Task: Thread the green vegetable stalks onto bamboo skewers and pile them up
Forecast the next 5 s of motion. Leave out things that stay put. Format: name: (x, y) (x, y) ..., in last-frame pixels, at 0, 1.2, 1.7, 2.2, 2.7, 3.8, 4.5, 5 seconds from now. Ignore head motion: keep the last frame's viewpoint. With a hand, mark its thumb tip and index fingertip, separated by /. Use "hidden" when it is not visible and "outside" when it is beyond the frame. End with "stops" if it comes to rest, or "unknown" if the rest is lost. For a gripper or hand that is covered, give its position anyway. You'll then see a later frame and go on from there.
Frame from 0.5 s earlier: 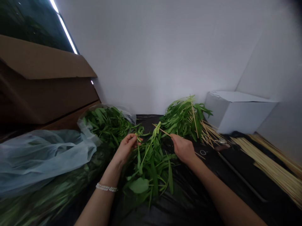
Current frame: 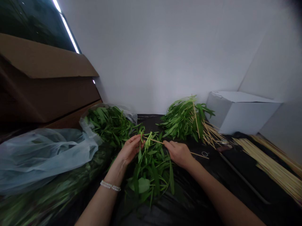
bamboo skewer with threaded greens: (158, 142) (158, 143) (157, 144) (156, 146) (157, 145) (159, 146) (164, 137) (166, 146)
leafy green vegetable stalk: (139, 160) (140, 162) (139, 163) (140, 164) (140, 163) (143, 162) (146, 154) (149, 161)
left hand: (142, 138)/(142, 136) (145, 140)/(145, 139) (147, 139)/(147, 140) (150, 143)/(148, 142) (147, 140)/(145, 142) (146, 140)/(147, 140) (139, 137)/(138, 136) (153, 148)/(153, 145)
right hand: (169, 147)/(163, 143) (168, 148)/(163, 144) (167, 149)/(161, 144) (165, 151)/(160, 146) (166, 150)/(161, 145) (166, 151)/(160, 146) (172, 143)/(168, 140) (172, 146)/(170, 147)

